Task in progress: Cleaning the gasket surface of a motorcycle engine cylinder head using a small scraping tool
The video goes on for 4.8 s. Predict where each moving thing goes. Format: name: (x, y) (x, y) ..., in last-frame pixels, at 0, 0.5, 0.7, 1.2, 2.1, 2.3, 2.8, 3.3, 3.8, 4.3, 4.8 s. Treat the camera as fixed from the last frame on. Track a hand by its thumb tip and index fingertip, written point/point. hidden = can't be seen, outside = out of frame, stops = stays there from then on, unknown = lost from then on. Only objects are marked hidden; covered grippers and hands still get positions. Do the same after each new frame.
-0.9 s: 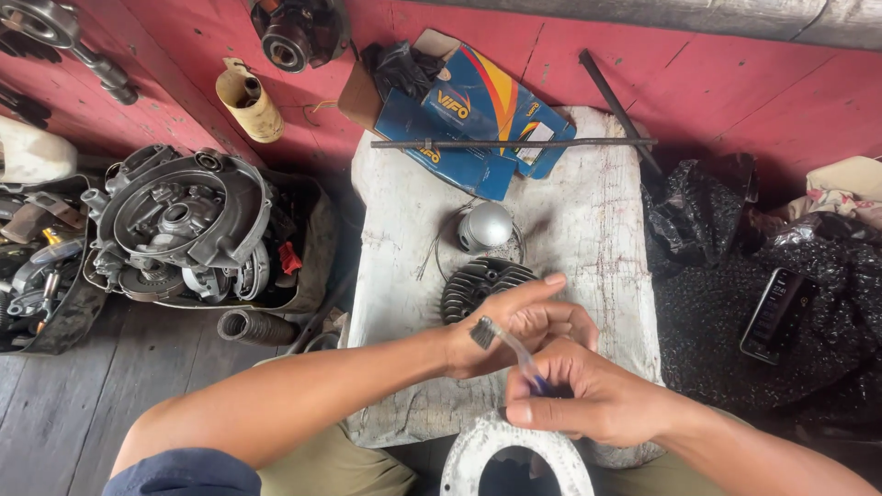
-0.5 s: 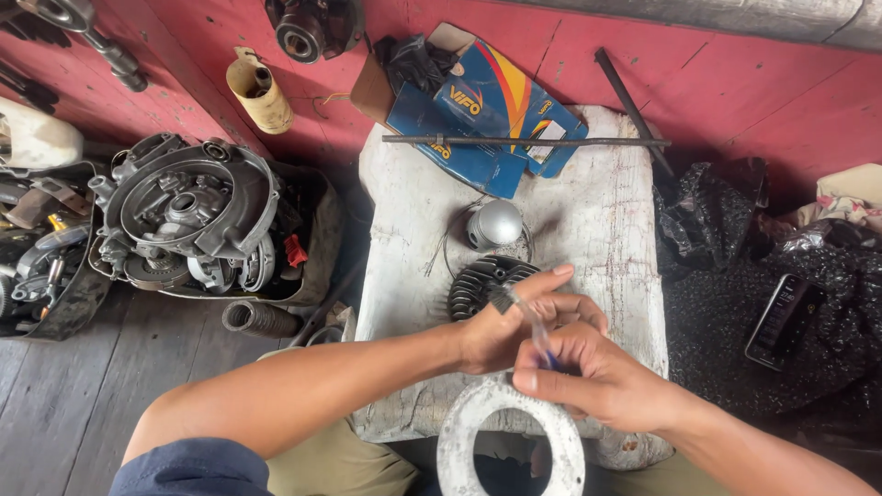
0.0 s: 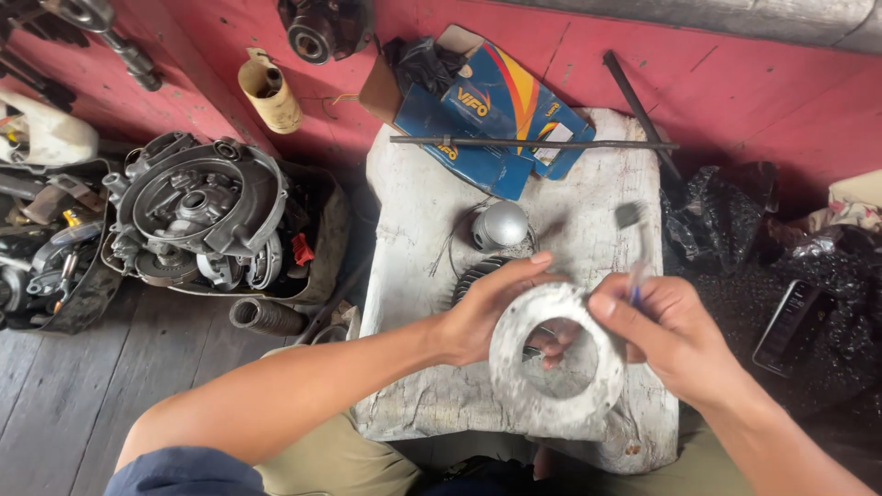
flat gray metal ring: (558, 357) (536, 296) (518, 271) (515, 278) (516, 284) (515, 281) (519, 282) (524, 288) stops
small brush with clear and blue handle: (637, 265) (616, 249) (601, 255) (551, 320) (557, 323) (578, 285) (544, 333) (575, 291) (543, 342) (569, 307) (580, 300)
left hand: (550, 258)/(573, 324) (499, 228)/(588, 265) (479, 211)/(568, 240) (494, 227)/(564, 235) (501, 236)/(565, 242) (503, 233)/(568, 237) (508, 240)/(571, 247) (514, 240)/(578, 252) (519, 246)/(577, 259) stops
right hand: (597, 302)/(599, 327) (596, 275)/(597, 272) (617, 282)/(624, 275) (564, 336)/(561, 317) (559, 337)/(557, 324) (589, 303)/(592, 281) (556, 348)/(550, 332) (591, 311)/(592, 287) (559, 357)/(552, 332) (582, 327)/(577, 305) (593, 319)/(587, 300)

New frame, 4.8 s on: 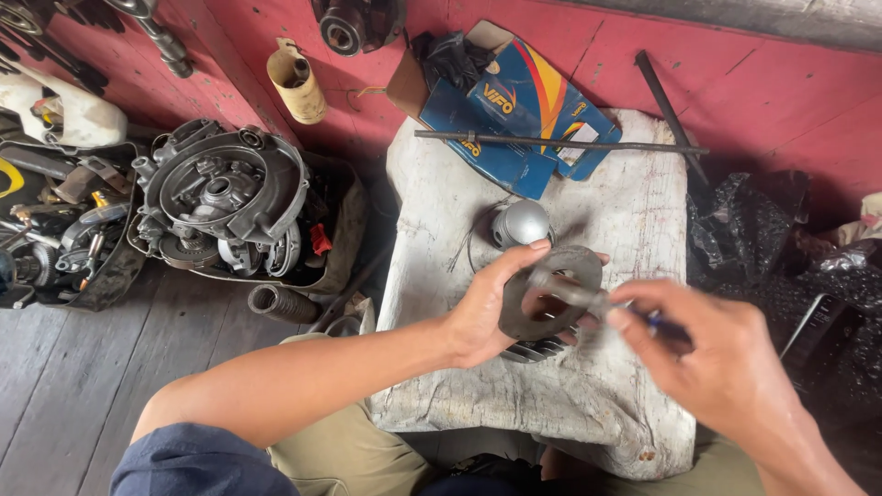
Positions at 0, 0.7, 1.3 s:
small brush with clear and blue handle: (602, 303) (595, 313) (574, 340)
right hand: (615, 323)/(609, 304) (607, 329)/(603, 316) (589, 352)/(581, 334)

